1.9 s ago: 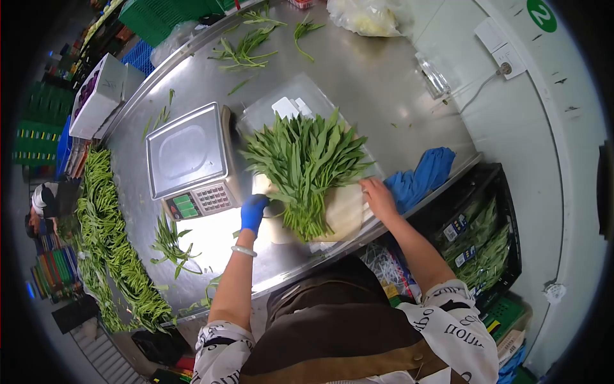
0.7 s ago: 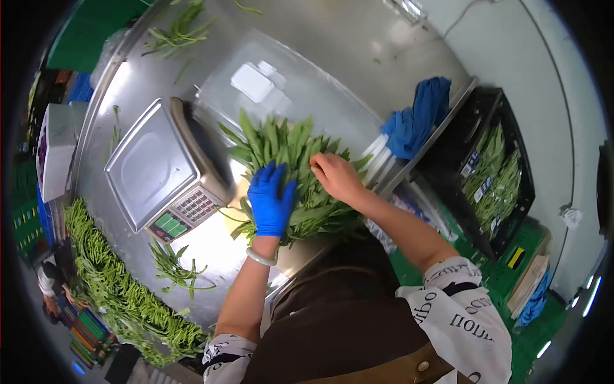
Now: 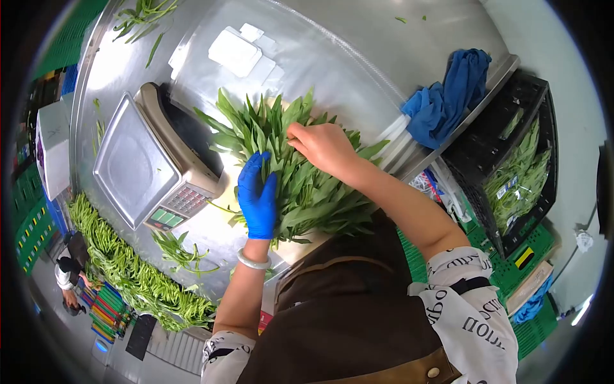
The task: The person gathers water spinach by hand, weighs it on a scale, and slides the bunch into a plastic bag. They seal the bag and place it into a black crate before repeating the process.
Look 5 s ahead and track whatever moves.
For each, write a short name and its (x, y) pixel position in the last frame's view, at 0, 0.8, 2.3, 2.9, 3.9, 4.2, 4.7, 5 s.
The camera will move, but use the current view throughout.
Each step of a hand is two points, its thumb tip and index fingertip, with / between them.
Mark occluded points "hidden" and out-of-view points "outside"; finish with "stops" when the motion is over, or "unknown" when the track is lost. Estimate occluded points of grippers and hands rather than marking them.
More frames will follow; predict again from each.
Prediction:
large bunch of water spinach: (293, 173) (293, 178) (291, 190) (291, 215) (313, 250) (313, 234) (303, 232) (317, 234)
tan translucent wrapping sheet: (293, 245) (293, 245) (293, 245) (293, 245) (277, 259) (285, 234) (289, 224) (298, 205)
left hand: (273, 177)/(265, 157) (280, 179)/(281, 160) (287, 195)/(281, 180) (214, 202)/(210, 185) (251, 244)/(250, 226) (275, 260)/(260, 238) (277, 256)/(264, 243) (255, 244)/(241, 238)
right hand: (292, 144)/(297, 136) (282, 104)/(265, 93) (295, 174)/(300, 169) (381, 194)/(374, 184) (287, 277)/(291, 273) (284, 257)/(288, 249) (286, 252)/(254, 235) (325, 242)/(330, 187)

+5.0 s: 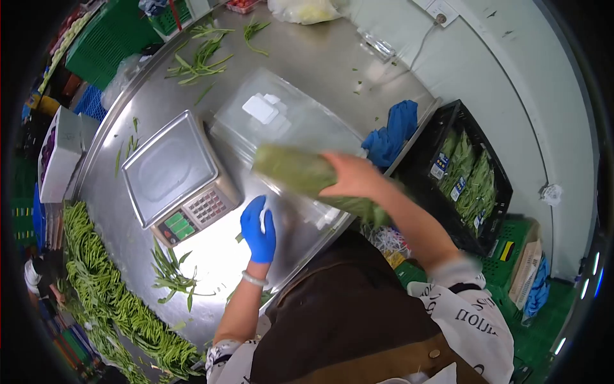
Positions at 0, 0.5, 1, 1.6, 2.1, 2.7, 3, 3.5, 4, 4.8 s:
large bunch of water spinach: (321, 180) (390, 206) (376, 223) (368, 200) (325, 174) (284, 224) (295, 250) (298, 280) (303, 286) (309, 293)
tan translucent wrapping sheet: (307, 175) (383, 207) (368, 225) (349, 205) (302, 170) (283, 214) (289, 218) (306, 215) (320, 169) (249, 81)
clear plastic bag: (288, 130) (289, 146) (293, 142) (322, 144) (294, 158) (269, 214) (275, 232) (293, 229) (294, 246) (310, 235)
left hand: (273, 214)/(267, 199) (323, 168)/(322, 165) (319, 169)/(322, 165) (373, 175)/(378, 169) (315, 207)/(312, 198) (274, 273)/(285, 269) (251, 272)/(263, 279) (235, 281)/(256, 290) (248, 275)/(271, 291) (270, 307)/(299, 311)
right hand: (325, 195)/(325, 160) (400, 202)/(392, 190) (380, 213)/(375, 208) (364, 177)/(352, 181) (334, 161)/(336, 152) (335, 262)/(343, 258) (335, 243)/(339, 233) (359, 254)/(364, 236) (360, 374)/(377, 362) (348, 255)/(354, 252)

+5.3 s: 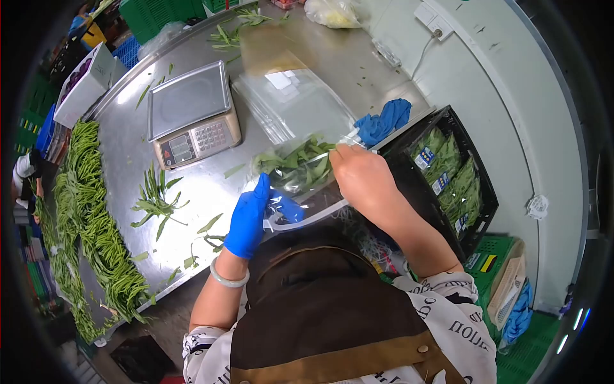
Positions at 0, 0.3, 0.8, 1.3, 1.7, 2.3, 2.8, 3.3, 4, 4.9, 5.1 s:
large bunch of water spinach: (296, 165) (303, 173) (303, 175) (290, 174) (299, 174) (278, 139) (286, 188) (288, 188) (285, 191) (279, 194) (279, 194)
clear plastic bag: (297, 180) (307, 189) (310, 190) (297, 186) (310, 189) (275, 134) (292, 196) (294, 200) (289, 201) (284, 203) (284, 203)
left hand: (260, 177)/(282, 206) (281, 191)/(296, 215) (287, 191)/(308, 216) (276, 190)/(303, 217) (266, 193)/(296, 225) (207, 127)/(231, 125) (287, 254)/(295, 254) (285, 256)/(292, 255) (275, 259)/(282, 258) (262, 263)/(261, 257) (270, 263)/(271, 248)
right hand: (339, 174)/(333, 163) (348, 160)/(348, 149) (338, 171)/(349, 169) (316, 161)/(317, 163) (405, 197)/(407, 190) (341, 110)/(344, 106) (350, 222)/(349, 215) (350, 235)/(347, 224) (291, 272)/(291, 269) (379, 260)/(371, 254) (338, 234)/(332, 227)

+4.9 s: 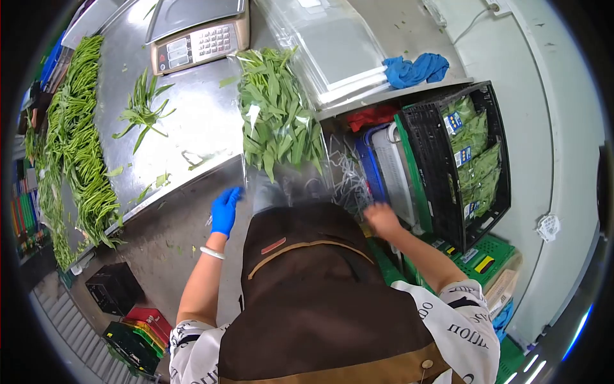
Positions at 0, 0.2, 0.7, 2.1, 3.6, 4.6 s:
large bunch of water spinach: (276, 113) (276, 113) (275, 118) (405, 82) hidden hidden
clear plastic bag: (280, 125) (280, 125) (275, 117) (413, 82) hidden hidden
small cluster of loose spinach sprigs: (143, 109) (143, 109) (143, 109) (143, 109) (143, 109) (102, 227)
left hand: (239, 192)/(239, 185) (247, 192)/(251, 173) (232, 152)/(235, 169) (356, 77)/(358, 72) (166, 156)/(170, 150) (72, 215)/(75, 203)
right hand: (375, 221)/(368, 211) (337, 174)/(332, 163) (322, 140)/(324, 152) (489, 89)/(486, 75) (200, 128)/(200, 99) (84, 202)/(80, 195)

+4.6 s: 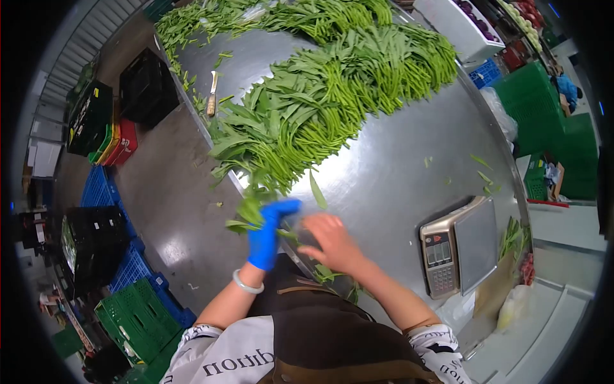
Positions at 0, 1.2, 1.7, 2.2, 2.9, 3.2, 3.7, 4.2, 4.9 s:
large bunch of water spinach: (259, 154) (258, 137) (267, 191) (373, 217) (487, 249) (485, 245) (492, 243) (480, 239) (480, 239)
left hand: (278, 213)/(294, 207) (255, 173)/(263, 168) (257, 185)/(259, 178) (359, 217)/(361, 211) (481, 259)/(475, 250) (481, 245)/(472, 240) (492, 248)/(485, 241) (469, 221)/(465, 216) (410, 237)/(407, 229)
right hand: (307, 242)/(310, 220) (268, 184)/(273, 161) (301, 212)/(295, 195) (382, 248)/(389, 235) (485, 270)/(477, 267) (482, 279)/(477, 278) (489, 269)/(489, 261) (479, 291)/(477, 290) (480, 276)/(487, 278)

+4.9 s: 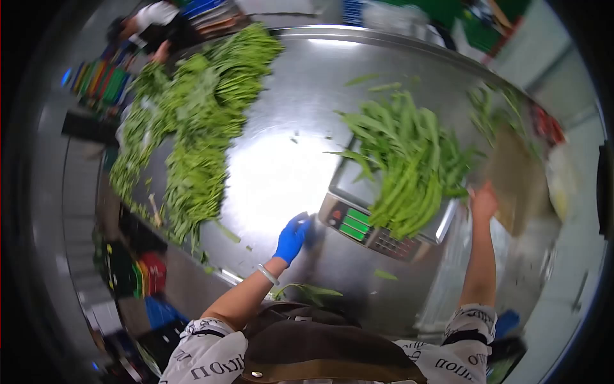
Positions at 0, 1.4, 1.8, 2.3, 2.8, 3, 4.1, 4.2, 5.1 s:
tan translucent wrapping sheet: (511, 180) (468, 260) stops
handful of water spinach: hidden (174, 148) (162, 142) (173, 149) (416, 118) (398, 152) hidden hidden hidden
small handful of water spinach: hidden hidden hidden hidden hidden hidden (422, 179) (422, 177) (271, 214)
left hand: (305, 223)/(305, 216) (185, 166)/(185, 156) (179, 168)/(178, 161) (193, 175)/(194, 169) (260, 246)/(266, 241) (274, 262)/(282, 257) (359, 224)/(359, 209) (372, 207)/(366, 191) (296, 268)/(315, 252)
right hand: (477, 189)/(488, 184) (177, 153)/(182, 145) (170, 147)/(174, 145) (184, 167)/(192, 159) (397, 182)/(410, 180) (400, 198)/(418, 199) (427, 202)/(421, 202) (421, 204)/(416, 204) (291, 295)/(299, 283)

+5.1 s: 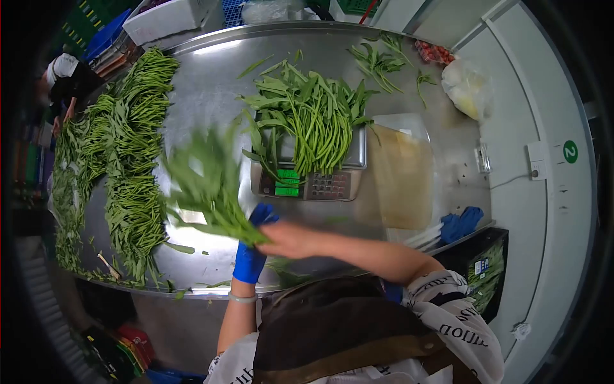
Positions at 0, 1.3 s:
small handful of water spinach: (213, 190) (214, 220)
left hand: (254, 229)/(264, 212) (251, 207)/(248, 201)
right hand: (261, 250)/(262, 239) (323, 151)/(334, 150)

